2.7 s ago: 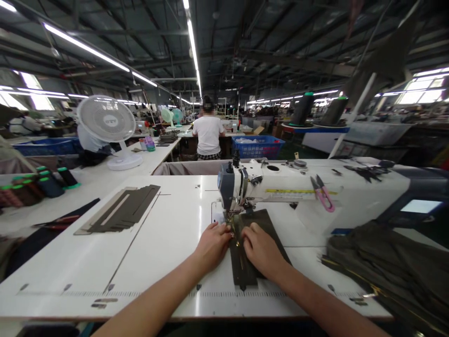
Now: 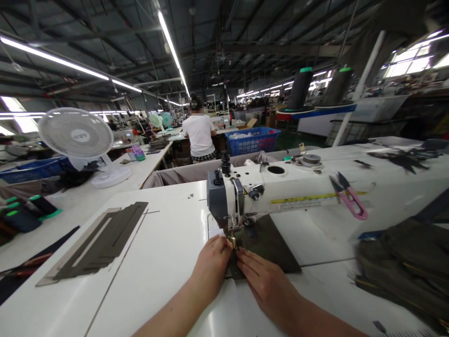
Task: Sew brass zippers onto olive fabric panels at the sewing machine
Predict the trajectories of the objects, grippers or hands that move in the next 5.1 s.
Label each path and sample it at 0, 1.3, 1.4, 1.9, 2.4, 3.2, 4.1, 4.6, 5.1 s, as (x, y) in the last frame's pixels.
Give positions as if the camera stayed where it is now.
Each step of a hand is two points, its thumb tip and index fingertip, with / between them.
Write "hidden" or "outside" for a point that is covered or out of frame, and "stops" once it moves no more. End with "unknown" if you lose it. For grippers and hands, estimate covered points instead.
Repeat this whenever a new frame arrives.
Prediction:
olive fabric panel with brass zipper: (261, 245) (261, 241) (261, 241) (259, 245) (261, 243) (262, 241) (257, 237) (255, 237) (253, 231)
left hand: (232, 253)/(236, 252) (226, 250)/(232, 249) (227, 251)/(234, 248) (234, 260)/(243, 256) (229, 262)/(244, 257) (230, 265)/(240, 255) (230, 253)/(239, 248) (229, 260)/(235, 257) (230, 250)/(235, 248)
right hand: (249, 269)/(235, 263) (241, 237)/(237, 237) (242, 234)/(239, 235) (238, 230)/(242, 234) unknown

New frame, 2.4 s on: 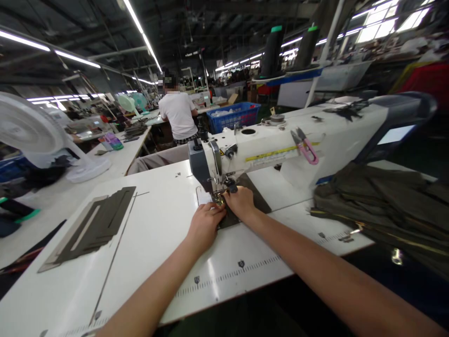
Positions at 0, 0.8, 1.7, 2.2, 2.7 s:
olive fabric panel with brass zipper: (242, 200) (242, 199) (238, 197) (237, 197) (235, 194)
left hand: (217, 220)/(229, 214) (218, 221)/(226, 213) (217, 213)/(224, 208) (216, 218)/(222, 216) (217, 210)/(221, 209)

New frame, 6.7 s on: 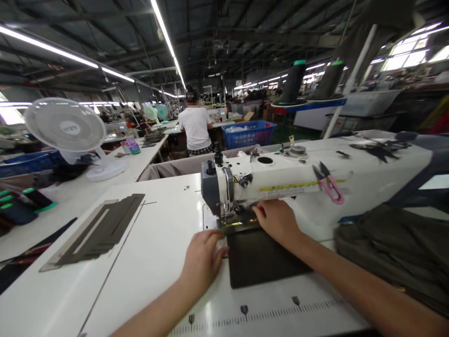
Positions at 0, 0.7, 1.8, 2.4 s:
olive fabric panel with brass zipper: (265, 251) (266, 246) (261, 240) (261, 240)
left hand: (226, 247)/(229, 240) (223, 234)/(227, 233) (221, 230)/(224, 233) (215, 227)/(219, 222)
right hand: (249, 212)/(253, 215) (235, 233)/(229, 229) (233, 228)/(227, 228) (231, 228)/(236, 215)

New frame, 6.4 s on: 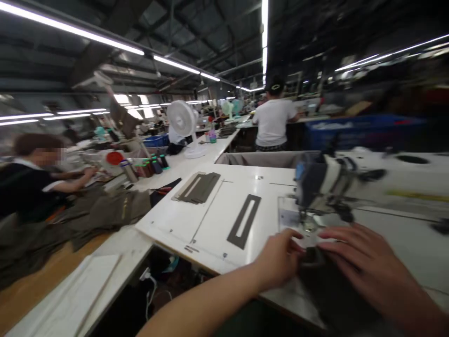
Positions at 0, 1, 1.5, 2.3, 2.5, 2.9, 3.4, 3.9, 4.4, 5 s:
olive fabric panel with brass zipper: (335, 288) (351, 298) (333, 275) outside (360, 311) (353, 285) (345, 260) (374, 289) (369, 289) (362, 283)
left hand: (295, 255)/(303, 237) (334, 323)/(358, 316) (294, 269)/(288, 237) (351, 304)/(352, 330) (306, 296)/(307, 283) (315, 310)/(319, 255) (297, 255)/(308, 239) (332, 299)/(313, 233) (328, 298)/(311, 231) (311, 280)/(312, 276)
right hand: (343, 261)/(330, 257) outside/(399, 314) (441, 283)/(425, 269) (380, 235)/(382, 246) (303, 231)/(307, 235) (380, 258)/(399, 288) (371, 248)/(377, 268) (383, 250)/(391, 269) (372, 237)/(363, 232) (325, 256)/(312, 234)

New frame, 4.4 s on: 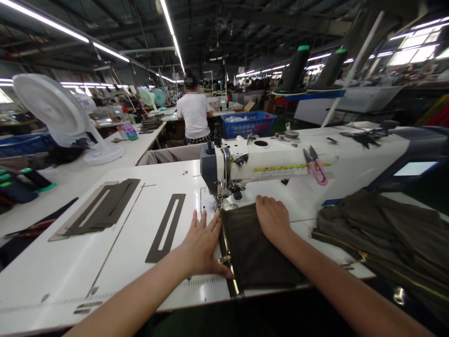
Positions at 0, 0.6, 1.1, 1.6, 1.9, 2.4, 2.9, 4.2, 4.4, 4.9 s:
slotted olive fabric strip: (166, 227) (166, 227) (166, 227) (168, 232) (181, 272) (189, 258) (228, 256) (218, 253) (225, 259) (229, 257)
left hand: (236, 277)/(223, 218) (224, 268)/(225, 263) (233, 281)/(225, 225) (173, 266)/(171, 233) (175, 325)/(184, 264) (182, 243)/(194, 235) (216, 236)/(226, 230) (213, 234)/(227, 218) (215, 236)/(228, 221) (219, 237)/(226, 227)
right hand: (257, 207)/(253, 204) (233, 236)/(225, 220) (229, 240)/(224, 221) (229, 244)/(220, 226) (226, 247)/(219, 227) (230, 241)/(221, 224) (236, 243)/(223, 223) (232, 231)/(226, 212) (234, 238)/(223, 218) (236, 240)/(221, 221)

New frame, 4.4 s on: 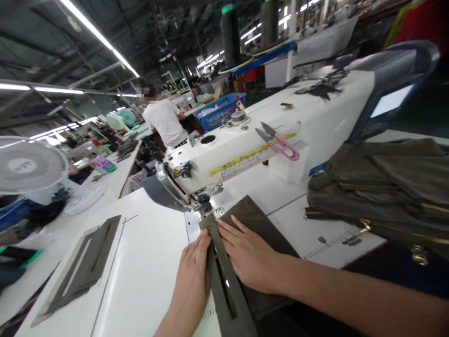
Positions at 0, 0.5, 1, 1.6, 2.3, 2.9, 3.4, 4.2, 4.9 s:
olive fabric panel with brass zipper: (253, 255) (255, 260) (247, 243) (247, 241) (244, 239) (244, 231) (242, 234) (235, 217) (230, 209)
slotted olive fabric strip: (224, 279) (222, 278) (218, 255) (219, 255) (220, 259) (213, 249) (210, 250) (207, 231) (206, 219)
left hand: (203, 260)/(213, 238) (209, 258)/(215, 243) (208, 243)/(213, 230) (207, 240)/(213, 229) (207, 238)/(213, 227) (204, 236)/(210, 226) (209, 265)/(216, 252) (206, 242)/(213, 235) (200, 229)/(208, 225)
right hand: (222, 256)/(206, 237) (227, 256)/(206, 240) (227, 242)/(209, 229) (227, 240)/(208, 228) (221, 239)/(206, 226) (226, 292)/(213, 267) (229, 283)/(216, 275) (221, 257)/(213, 254) (211, 236)/(209, 238)

